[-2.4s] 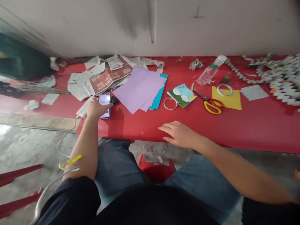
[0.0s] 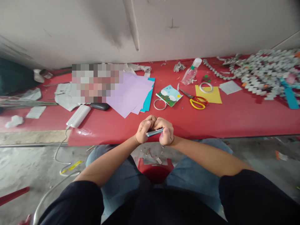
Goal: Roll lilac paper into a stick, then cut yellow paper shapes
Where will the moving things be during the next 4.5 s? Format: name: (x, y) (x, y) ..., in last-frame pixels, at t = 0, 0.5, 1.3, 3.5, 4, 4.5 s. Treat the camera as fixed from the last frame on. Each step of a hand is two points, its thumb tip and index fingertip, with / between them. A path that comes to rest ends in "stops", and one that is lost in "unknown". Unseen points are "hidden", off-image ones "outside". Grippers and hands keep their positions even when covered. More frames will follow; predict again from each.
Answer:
smartphone: (155, 133) (155, 121) (154, 115) (103, 119) (103, 123) (97, 118)
left hand: (148, 120)/(148, 129) (148, 119)/(152, 121) (150, 106)/(160, 101) (88, 112)/(89, 106) unknown
right hand: (164, 128)/(155, 130) (163, 115)/(157, 123) (158, 110)/(161, 111) (88, 114)/(94, 108) (89, 116)/(89, 107) (101, 113)/(101, 108)

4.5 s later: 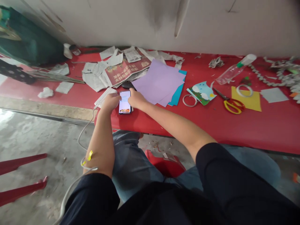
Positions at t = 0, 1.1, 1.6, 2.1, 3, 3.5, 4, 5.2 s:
smartphone: (125, 103) (139, 98) (137, 99) (137, 98) (138, 97) (143, 97) (149, 97) (149, 97)
lilac paper sheet: (156, 83) (156, 83) (156, 83) (156, 83) (156, 83) (156, 83) (159, 83) (202, 90)
right hand: (131, 98)/(130, 93) (214, 130)/(215, 117) (207, 134)/(207, 123) (200, 134)/(197, 125) (193, 136)/(189, 130) (194, 137)/(189, 131) (193, 136)/(188, 130) (187, 131)/(184, 124)

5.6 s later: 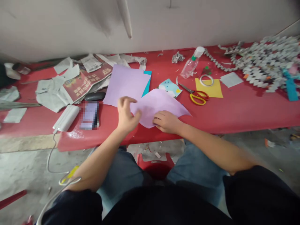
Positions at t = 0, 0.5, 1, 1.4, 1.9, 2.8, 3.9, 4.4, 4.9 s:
lilac paper sheet: (157, 106) (163, 106) (168, 108) stops
left hand: (140, 111)/(138, 104) (154, 124)/(154, 122) (150, 121)/(154, 112) (151, 122)/(154, 117) (152, 122)/(156, 120) (152, 123)/(154, 122) (153, 123)/(152, 125) stops
right hand: (156, 124)/(154, 123) (162, 126)/(161, 126) (159, 124)/(159, 124) (161, 122)/(160, 123) (161, 121)/(161, 123) (159, 125)/(157, 126) stops

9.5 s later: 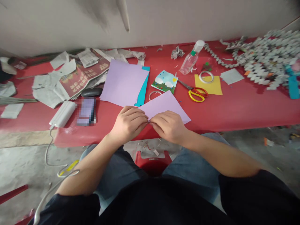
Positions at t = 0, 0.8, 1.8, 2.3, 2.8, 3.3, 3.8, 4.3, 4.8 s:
lilac paper sheet: (163, 107) (164, 108) (157, 110) (153, 110) (154, 110) (154, 110) (157, 110) (159, 111) (155, 112)

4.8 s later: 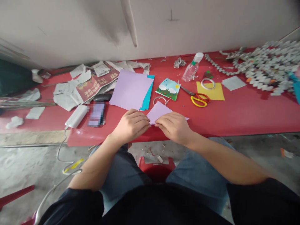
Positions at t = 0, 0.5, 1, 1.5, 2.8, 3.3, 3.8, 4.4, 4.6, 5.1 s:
left hand: (149, 126)/(150, 125) (147, 125)/(148, 124) (148, 124)/(145, 124) (147, 123)/(145, 125) (148, 124)/(147, 123) (146, 124)/(144, 126) (147, 123)/(146, 125) stops

